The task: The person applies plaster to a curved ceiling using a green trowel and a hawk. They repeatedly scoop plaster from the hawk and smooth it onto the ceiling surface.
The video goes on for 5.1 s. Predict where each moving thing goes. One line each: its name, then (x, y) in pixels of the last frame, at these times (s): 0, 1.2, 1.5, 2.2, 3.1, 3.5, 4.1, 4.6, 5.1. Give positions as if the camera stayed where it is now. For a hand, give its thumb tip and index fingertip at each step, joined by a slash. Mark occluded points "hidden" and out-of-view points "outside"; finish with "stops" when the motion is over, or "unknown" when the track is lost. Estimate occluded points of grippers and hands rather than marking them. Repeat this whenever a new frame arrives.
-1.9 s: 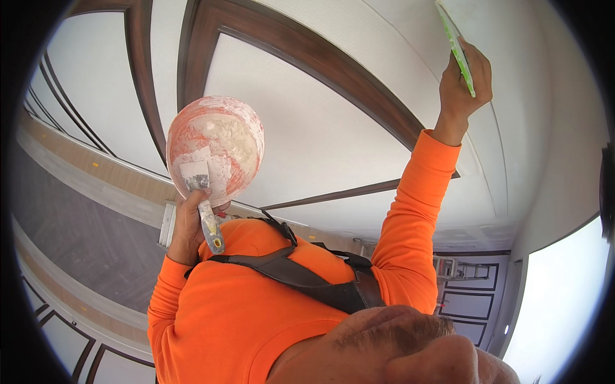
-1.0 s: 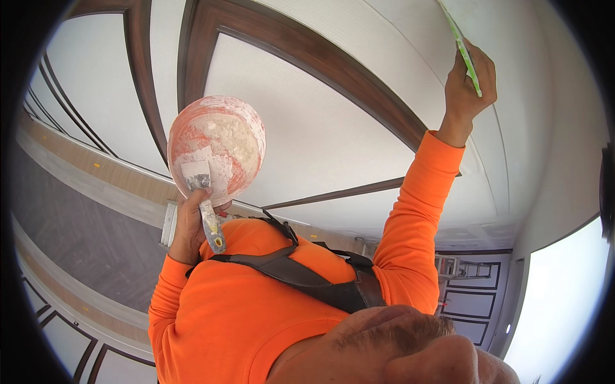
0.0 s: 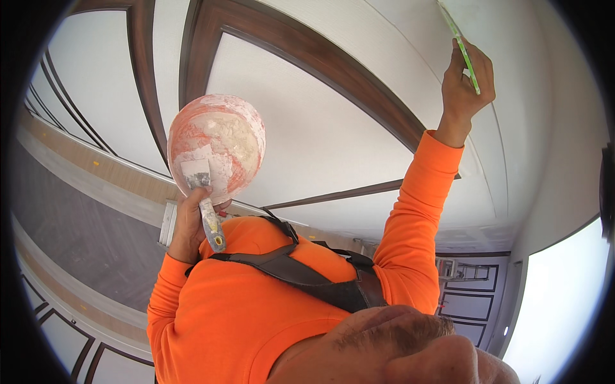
green plastic scraper: (461, 46) (466, 60) (459, 47) (472, 62) (499, 51) (491, 41) (493, 41) (495, 47) (490, 47)
right hand: (457, 51)/(461, 38) (462, 60)/(467, 47) (455, 51)/(460, 37) (467, 66)/(473, 53) (485, 50)/(490, 53) (478, 41)/(483, 43) (479, 42)/(485, 44) (480, 45)/(484, 48) (474, 45)/(478, 48)

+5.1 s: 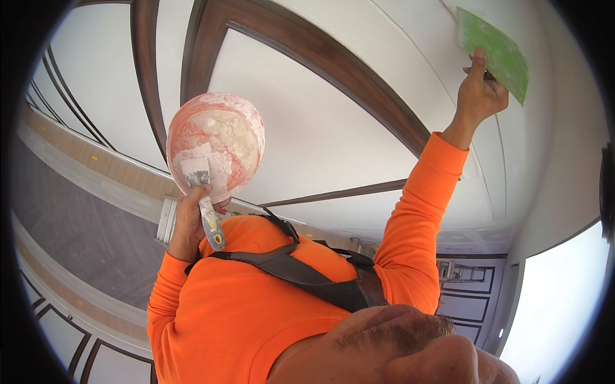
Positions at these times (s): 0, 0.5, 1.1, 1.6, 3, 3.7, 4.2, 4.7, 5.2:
green plastic scraper: (493, 52) (490, 53) (492, 60) (490, 61) (487, 62) (484, 61) (485, 64) (477, 56) (485, 66)
right hand: (477, 49)/(481, 52) (473, 48)/(475, 53) (474, 56)/(476, 58) (472, 57)/(474, 59) (472, 57)/(469, 59) (472, 56)/(468, 58) (474, 61)/(473, 61) (468, 57)/(467, 56) (473, 61)/(469, 61)

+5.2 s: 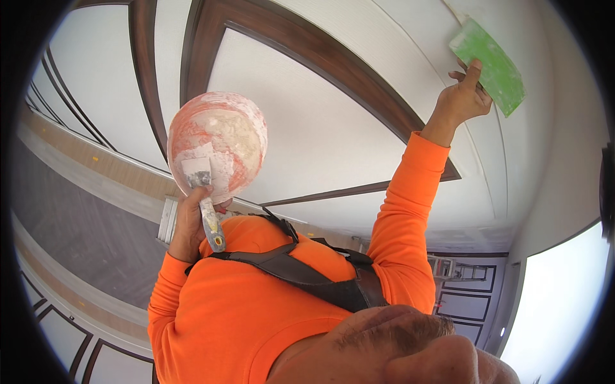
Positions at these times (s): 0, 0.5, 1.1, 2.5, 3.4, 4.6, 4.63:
green plastic scraper: (488, 64) (495, 63) (491, 61) (490, 67) (276, 166) (311, 162) (311, 163)
grey-handled putty knife: (206, 202) (204, 202) (205, 202) (203, 201) (192, 199) (196, 202) (196, 203)
left hand: (207, 186)/(214, 179) (207, 185)/(213, 178) (207, 185)/(213, 178) (207, 188)/(212, 176) (200, 183)/(203, 173) stops
right hand: (476, 59)/(472, 59) (475, 55)/(475, 56) (474, 55)/(471, 56) (474, 58)/(471, 60) (278, 174)/(275, 171) (305, 172)/(313, 161) (306, 172)/(318, 158)

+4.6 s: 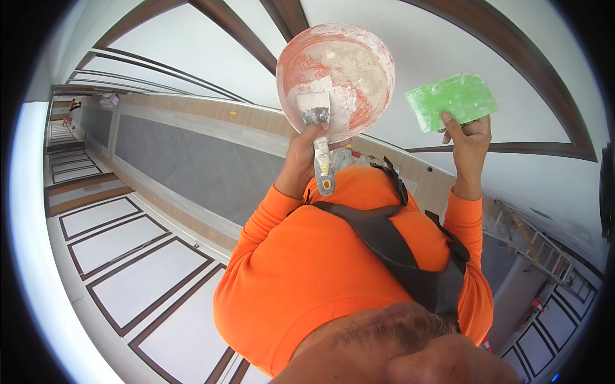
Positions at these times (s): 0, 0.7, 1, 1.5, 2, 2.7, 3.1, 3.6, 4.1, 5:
green plastic scraper: (452, 102) (414, 59) (384, 54) (381, 54) (493, 41) hidden hidden hidden hidden (491, 82)
red plaster bowl: (335, 83) (340, 83) (337, 83) (340, 84) (331, 84) (346, 117) (347, 124) (348, 116) (346, 113) (349, 105)
grey-handled putty knife: (320, 142) (323, 142) (322, 141) (325, 143) (314, 142) (322, 157) (322, 159) (321, 154) stops
left hand: (324, 125)/(330, 112) (329, 126)/(328, 108) (329, 127)/(329, 109) (329, 129)/(327, 110) (319, 127)/(321, 110) (327, 148)/(332, 137) (325, 149)/(332, 140) (324, 144)/(332, 131) (324, 143)/(326, 127) (327, 140)/(331, 126)
right hand: (446, 112)/(459, 98) (407, 77)/(414, 63) (379, 70)/(385, 57) (380, 74)/(387, 63) (475, 44)/(487, 38) unknown

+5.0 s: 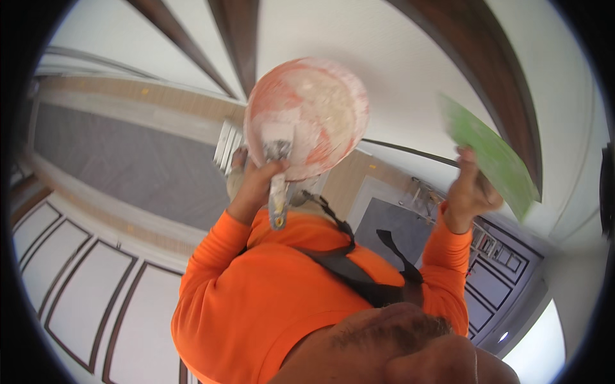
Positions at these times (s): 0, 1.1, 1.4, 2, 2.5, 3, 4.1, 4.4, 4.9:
green plastic scraper: (490, 156) (364, 107) (370, 132) (558, 203) hidden hidden hidden hidden hidden
grey-handled putty knife: (278, 175) (290, 175) (290, 175) (286, 172) (282, 178) (279, 177) (279, 175) stops
left hand: (282, 163)/(281, 141) (297, 164)/(290, 138) (295, 163)/(289, 136) (293, 162)/(296, 137) (287, 168)/(288, 145) (285, 165)/(282, 143) (284, 164)/(281, 140) (283, 163)/(280, 138) (279, 161)/(278, 142)
right hand: (473, 147)/(476, 144) (356, 118)/(358, 109) (362, 124)/(367, 109) (553, 169)/(571, 178) unknown

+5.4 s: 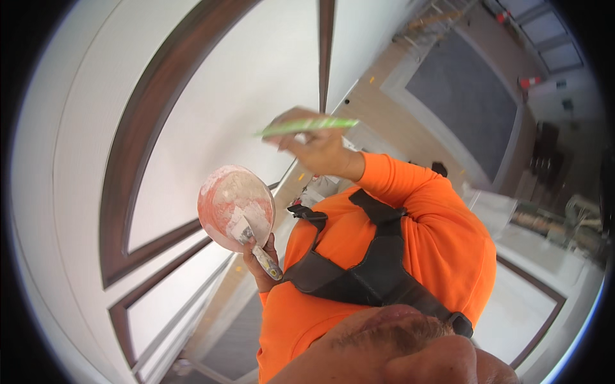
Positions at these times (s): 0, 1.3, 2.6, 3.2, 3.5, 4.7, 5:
green plastic scraper: (307, 126) (301, 202) (300, 202) (301, 213) (302, 211) (297, 197) (297, 153)
grey-handled putty knife: (256, 248) (245, 249) (246, 254) (244, 255) (245, 251) (256, 249) (259, 249)
right hand: (277, 141)/(271, 132) (294, 210)/(291, 186) (292, 212)/(288, 187) (296, 216)/(292, 191) (295, 218)/(293, 193) (290, 204)/(281, 185) (265, 170)/(260, 162)

